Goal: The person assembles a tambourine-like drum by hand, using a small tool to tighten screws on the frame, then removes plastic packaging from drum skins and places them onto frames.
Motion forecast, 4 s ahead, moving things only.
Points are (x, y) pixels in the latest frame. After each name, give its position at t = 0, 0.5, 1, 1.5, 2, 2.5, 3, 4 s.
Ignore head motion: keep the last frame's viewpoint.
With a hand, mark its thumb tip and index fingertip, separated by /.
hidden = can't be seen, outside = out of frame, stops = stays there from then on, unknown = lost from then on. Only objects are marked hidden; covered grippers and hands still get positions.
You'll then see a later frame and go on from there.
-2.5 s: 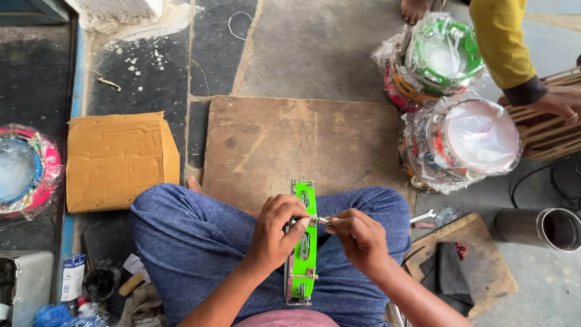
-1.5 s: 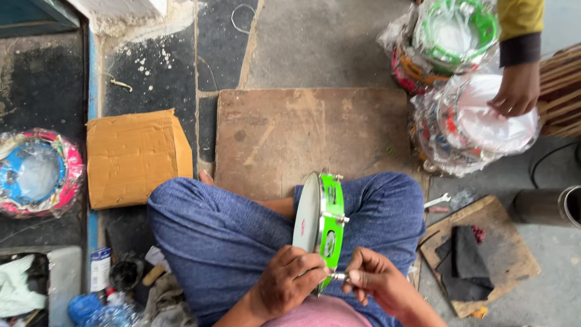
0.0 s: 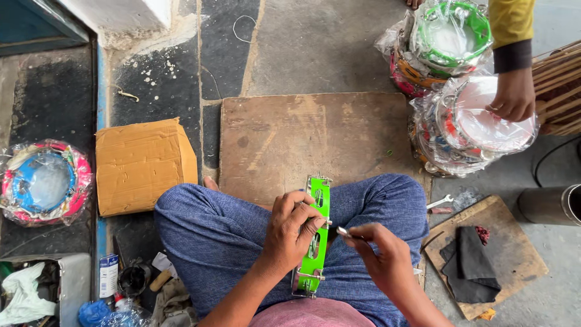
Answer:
green tambourine: (312, 238) (309, 236) (314, 237) (319, 238) (315, 235) (299, 225) (282, 218) (275, 210)
small metal drum key: (343, 233) (330, 221) (329, 222) (338, 229) (335, 230) (335, 170) (330, 174) (330, 174)
left hand: (322, 219)/(318, 216) (323, 216)/(316, 215) (322, 221)/(317, 220) (330, 228)/(325, 224) (323, 226)/(317, 222) (294, 205)/(288, 202) (260, 208)/(258, 206) (255, 208)/(253, 206)
right hand: (352, 242)/(354, 234) (339, 226)/(336, 219) (338, 218)/(342, 220) (349, 226)/(350, 229) (341, 220)/(338, 221) (339, 171)/(338, 168) (453, 144)/(458, 130) outside

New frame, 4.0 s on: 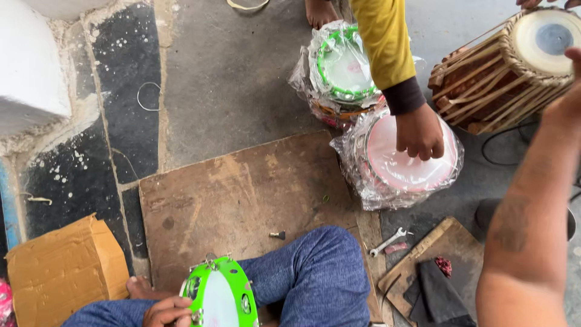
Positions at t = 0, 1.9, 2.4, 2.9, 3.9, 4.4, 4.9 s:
green tambourine: (219, 298) hidden hidden (306, 247) (359, 240) (337, 269) outside
crumpled clear plastic bag: hidden outside outside outside (205, 294) (161, 302) (208, 295)
left hand: (195, 305)/(192, 303) outside outside outside (195, 323)/(185, 299) (179, 326)/(170, 287) (195, 306)/(214, 292)

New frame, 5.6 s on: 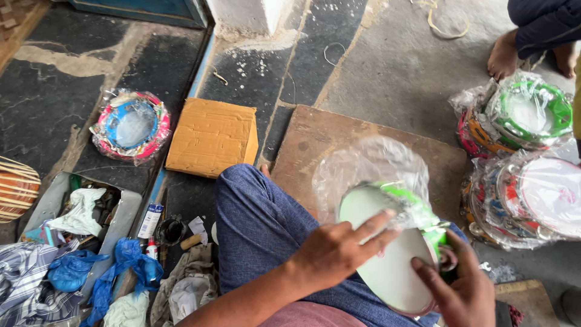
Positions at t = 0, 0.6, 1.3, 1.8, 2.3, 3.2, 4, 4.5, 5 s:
green tambourine: (395, 247) (398, 233) (368, 211) (326, 225) (305, 226) (309, 266) (317, 267) (279, 136) (313, 129)
crumpled clear plastic bag: (370, 180) (363, 175) (386, 236) (374, 249) (350, 226) (322, 263) (319, 266) (297, 123) (319, 133)
left hand: (368, 239)/(391, 231) (317, 236)/(317, 234) outside/(392, 322) (379, 274)/(384, 236) (309, 219)/(288, 218) (319, 267)/(302, 265) (297, 292)/(293, 252) (250, 168)/(247, 152) (285, 129)/(287, 134)
right hand: (416, 263)/(446, 234) (455, 250)/(445, 240) (392, 240)/(387, 240) (384, 251)/(390, 233) (492, 260)/(476, 237) (347, 293)/(349, 236) (343, 303)/(342, 266) (443, 201)/(445, 186) (408, 239)/(408, 231)

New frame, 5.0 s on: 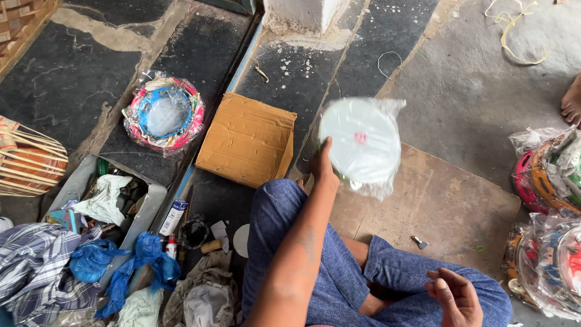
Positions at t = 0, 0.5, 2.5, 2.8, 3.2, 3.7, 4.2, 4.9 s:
green tambourine: (360, 143) (345, 161) (356, 164) stops
crumpled clear plastic bag: (363, 147) (352, 164) (360, 167) stops
blue tambourine: (164, 112) (164, 112) (155, 136) (136, 132) (122, 124) (207, 182) (228, 216) (124, 228)
clear plastic wrapper: (165, 110) (165, 110) (152, 137) (135, 133) (122, 126) (206, 184) (230, 224) (117, 231)
torn piece of newspaper: hidden hidden (186, 134) (154, 132) (143, 125) (240, 160) (290, 201) (260, 153)
left hand: (330, 137)/(329, 141) (325, 160)/(304, 175) (179, 136)/(175, 133) (140, 113)/(133, 108) (128, 122)/(123, 120) (255, 213)/(244, 212) (244, 241)/(249, 238) (92, 277)/(99, 252)
right hand: (442, 283)/(442, 273) (433, 260)/(433, 256) (404, 265)/(406, 267) (407, 272)/(411, 272) (409, 277)/(410, 273) (240, 196)/(255, 160) (307, 196)/(306, 191) (302, 151)/(296, 146)

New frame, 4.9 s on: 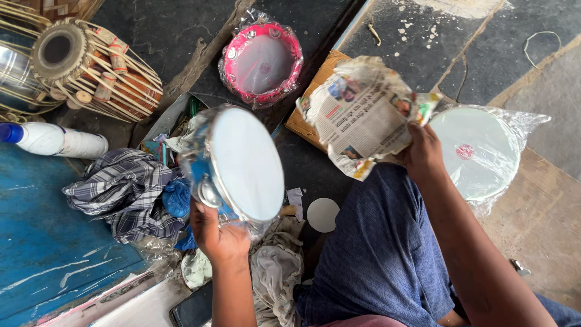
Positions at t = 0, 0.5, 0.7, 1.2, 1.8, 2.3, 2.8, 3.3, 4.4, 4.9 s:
blue tambourine: (236, 165) (274, 183) (355, 199) (400, 252) (389, 255) (380, 246) (370, 230) (376, 232) (423, 279) (429, 279)
clear plastic wrapper: (230, 167) (267, 183) (358, 201) (400, 251) (393, 254) (393, 248) (391, 237) (399, 248) (451, 312) (460, 305)
torn piece of newspaper: (361, 115) (332, 124) stops
left hand: (203, 205)/(208, 182) (221, 218)/(225, 194) (348, 261)/(333, 250) (393, 302)/(392, 285) (364, 228)/(360, 206) (350, 222)/(339, 200) (338, 211)/(331, 195) (342, 209)/(331, 191) (383, 266)/(386, 226) (397, 254)/(391, 199)
right hand: (416, 125)/(406, 117) (372, 123)/(392, 102) (431, 168)/(407, 155) (432, 264)/(443, 239) (435, 286)/(443, 281) (420, 295)/(444, 293) (460, 296)/(459, 292) outside (435, 323)/(462, 287) (479, 305)/(485, 266)

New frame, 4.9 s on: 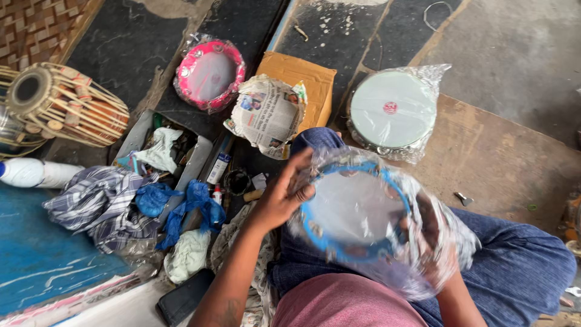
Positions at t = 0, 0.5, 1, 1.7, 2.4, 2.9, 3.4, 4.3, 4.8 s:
blue tambourine: (354, 209) (345, 218) (364, 224) (370, 232) (403, 234) (413, 204) (419, 183) (421, 217) (387, 232)
clear plastic wrapper: (381, 223) (367, 227) (392, 238) (390, 241) (386, 229) (387, 198) (374, 185) (290, 194) (196, 226)
left hand: (315, 189)/(306, 150) (312, 180)/(325, 180) (318, 201)/(330, 180) (333, 193)/(329, 192) (314, 188)/(315, 194) (312, 203)/(315, 204) (326, 234)/(332, 212) (231, 205)/(235, 200) (188, 217)/(181, 212)
right hand: (400, 221)/(405, 191) (389, 263)/(390, 222) (397, 257)/(407, 221) (400, 271)/(406, 224) (460, 252)/(451, 223) (466, 221)/(444, 198) (462, 216)/(438, 187) (485, 227)/(460, 197) (414, 245)/(415, 210)

